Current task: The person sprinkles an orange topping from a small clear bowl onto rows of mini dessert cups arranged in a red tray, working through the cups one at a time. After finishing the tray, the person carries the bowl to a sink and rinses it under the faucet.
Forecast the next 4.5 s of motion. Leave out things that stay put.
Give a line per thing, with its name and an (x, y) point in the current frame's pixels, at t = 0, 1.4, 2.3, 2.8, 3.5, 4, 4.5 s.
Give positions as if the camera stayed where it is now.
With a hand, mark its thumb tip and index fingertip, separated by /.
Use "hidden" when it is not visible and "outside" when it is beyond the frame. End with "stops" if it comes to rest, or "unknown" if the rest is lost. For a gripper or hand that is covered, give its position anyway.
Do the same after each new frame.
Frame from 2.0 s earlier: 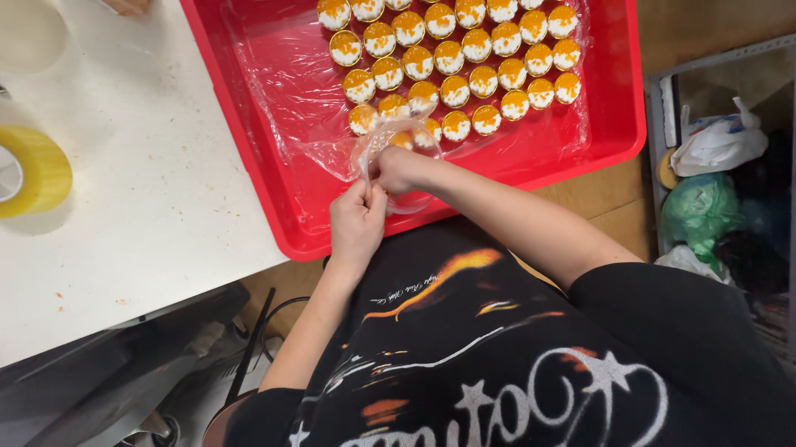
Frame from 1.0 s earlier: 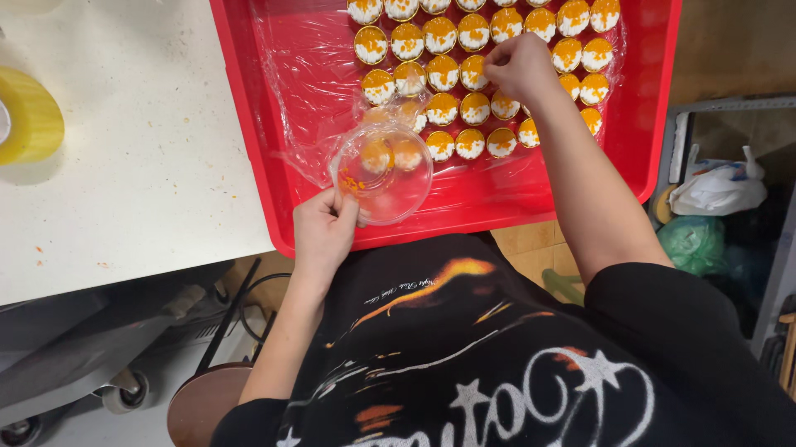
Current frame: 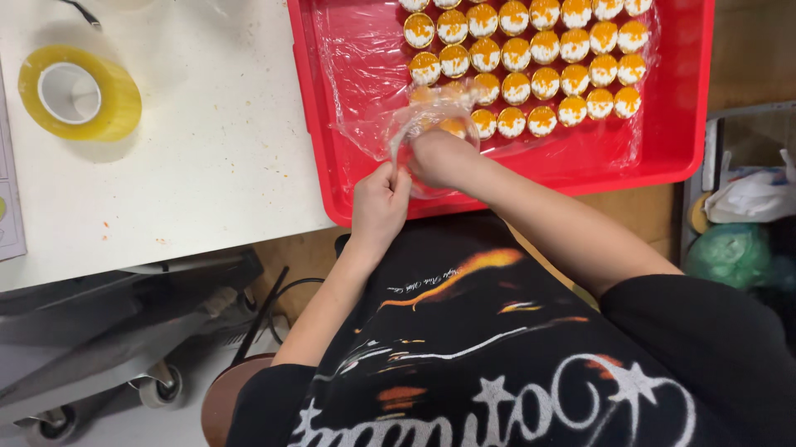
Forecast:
small clear plastic bowl with cling film: (434, 150) (427, 150) (391, 179) (389, 207) (395, 206) (422, 181) (429, 151)
left hand: (404, 169)/(394, 192) (396, 164)/(391, 179) (358, 197)/(356, 214) (363, 232)/(368, 247) (374, 233)/(375, 250) (401, 206)/(403, 228) (413, 180)/(406, 200)
right hand: (414, 166)/(425, 161) (408, 154)/(404, 152) (497, 132)/(494, 134) (510, 98)/(512, 94) (480, 81)/(478, 83) (465, 144)/(457, 133) (390, 172)/(390, 165)

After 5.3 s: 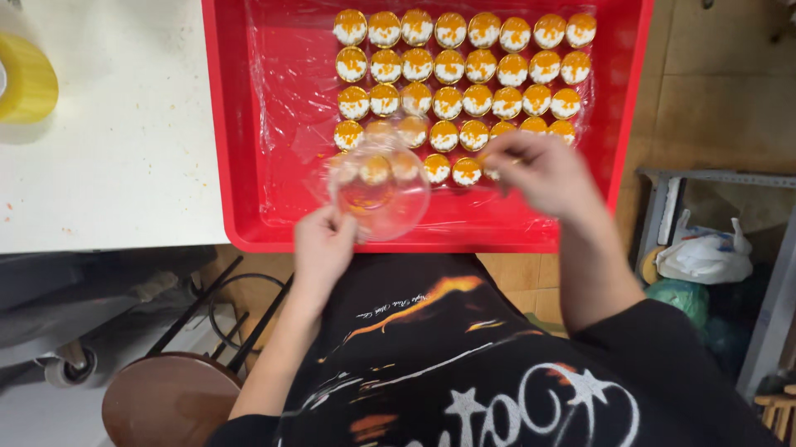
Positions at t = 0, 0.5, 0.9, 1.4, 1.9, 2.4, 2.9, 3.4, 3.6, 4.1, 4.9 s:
small clear plastic bowl with cling film: (379, 194) (230, 174) (264, 163) (288, 163) (301, 169) (311, 169) (328, 171) (358, 173) (352, 177) (354, 177) (361, 183)
left hand: (349, 217)/(347, 236) (218, 217)/(220, 238) (242, 199)/(247, 220) (266, 198)/(271, 219) (282, 200)/(285, 219) (287, 200)/(291, 218) (301, 200)/(300, 223) (331, 193)/(324, 216) (324, 198)/(318, 219) (327, 197)/(326, 215) (333, 202)/(329, 221)
right hand: (489, 162)/(484, 161) (568, 139)/(567, 138) (459, 155)/(457, 157) (443, 149)/(449, 150) (497, 136)/(495, 140) (463, 152)/(463, 154) (467, 157)/(468, 154) (470, 192)/(477, 176) (459, 196)/(473, 165) (459, 199)/(476, 161) (472, 167)/(476, 173)

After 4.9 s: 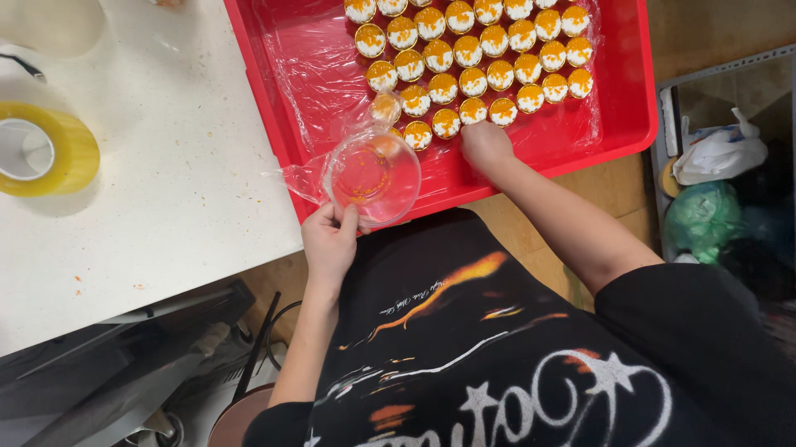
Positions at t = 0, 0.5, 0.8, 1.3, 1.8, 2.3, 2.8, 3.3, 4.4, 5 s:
small clear plastic bowl with cling film: (373, 179) (369, 178) (374, 179) (370, 184) (372, 185) (372, 188) (373, 187) (371, 186) (388, 182) (422, 167)
left hand: (352, 205)/(354, 224) (349, 205)/(345, 227) (354, 205)/(351, 227) (349, 209)/(351, 228) (351, 210)/(346, 233) (352, 213)/(348, 235) (354, 212)/(350, 236) (350, 210)/(347, 233) (368, 205)/(363, 229) (402, 187)/(391, 207)
right hand: (466, 140)/(471, 145) (487, 113)/(486, 119) (492, 115)/(493, 122) (486, 151)/(490, 135) (485, 156)/(486, 124) (464, 154)/(463, 143) (462, 150)/(467, 151) (485, 111)/(486, 118) (485, 105)/(480, 104) (418, 175)/(422, 171)

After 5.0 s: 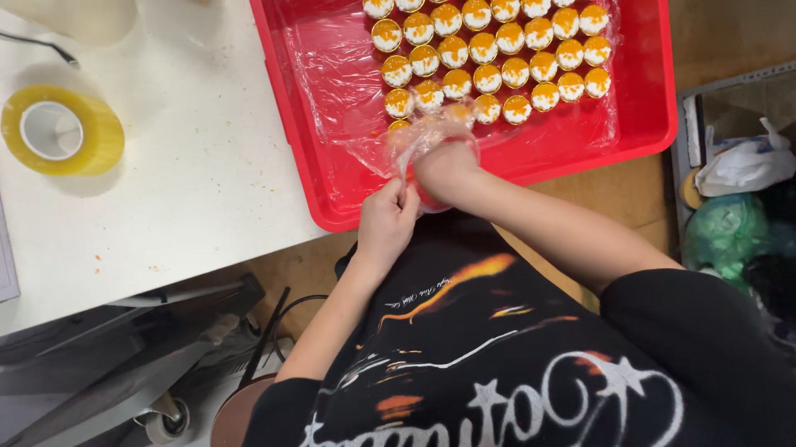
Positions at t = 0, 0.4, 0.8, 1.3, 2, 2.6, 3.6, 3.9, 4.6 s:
small clear plastic bowl with cling film: (437, 166) (425, 175) (402, 174) (381, 181) (395, 182) (419, 174) (415, 176) (389, 190) (402, 200)
left hand: (416, 186)/(403, 206) (410, 198)/(398, 216) (380, 199)/(371, 224) (362, 205)/(361, 228) (377, 207)/(371, 231) (393, 196)/(386, 217) (386, 197)/(382, 219) (367, 215)/(370, 235) (385, 230)/(390, 250)
right hand: (432, 176)/(436, 172) (395, 198)/(395, 187) (450, 181)/(454, 191) (499, 133)/(503, 145) (497, 116)/(496, 124) (409, 182)/(404, 180) (414, 197)/(415, 188) (479, 57)/(483, 51) (467, 48)/(467, 44)

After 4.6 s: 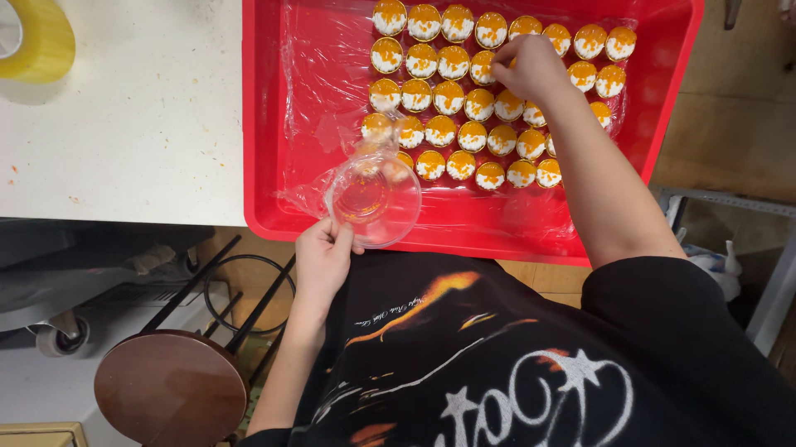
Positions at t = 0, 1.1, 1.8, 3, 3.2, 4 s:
small clear plastic bowl with cling film: (374, 201) (393, 167) (389, 172) (366, 199) (372, 199) (376, 198)
left hand: (348, 224)/(346, 245) (361, 181)/(361, 198) (353, 180)/(341, 196) (333, 218)/(326, 241) (340, 219)/(337, 241) (345, 217)/(343, 236)
right hand: (496, 71)/(498, 67) (383, 171)/(371, 162) (397, 175)/(405, 167) (523, 64)/(524, 67) (523, 63)/(522, 62) (520, 53)/(519, 50)

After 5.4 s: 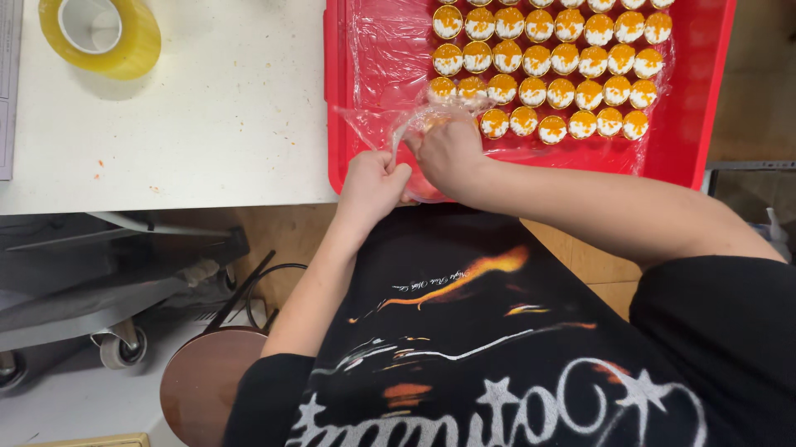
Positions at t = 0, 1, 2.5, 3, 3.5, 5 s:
small clear plastic bowl with cling film: (435, 155) (445, 166) (366, 212) (381, 212) (392, 198) (346, 179)
left hand: (405, 167)/(393, 186) (411, 161)/(399, 175) (342, 242)/(349, 257) (359, 243)/(369, 255) (367, 229)/(373, 245) (323, 207)/(326, 226)
right hand: (433, 153)/(408, 130) (436, 190)/(449, 187) (452, 40)/(445, 44) (445, 44)/(448, 42) (443, 28)/(443, 26) (389, 129)/(396, 127)

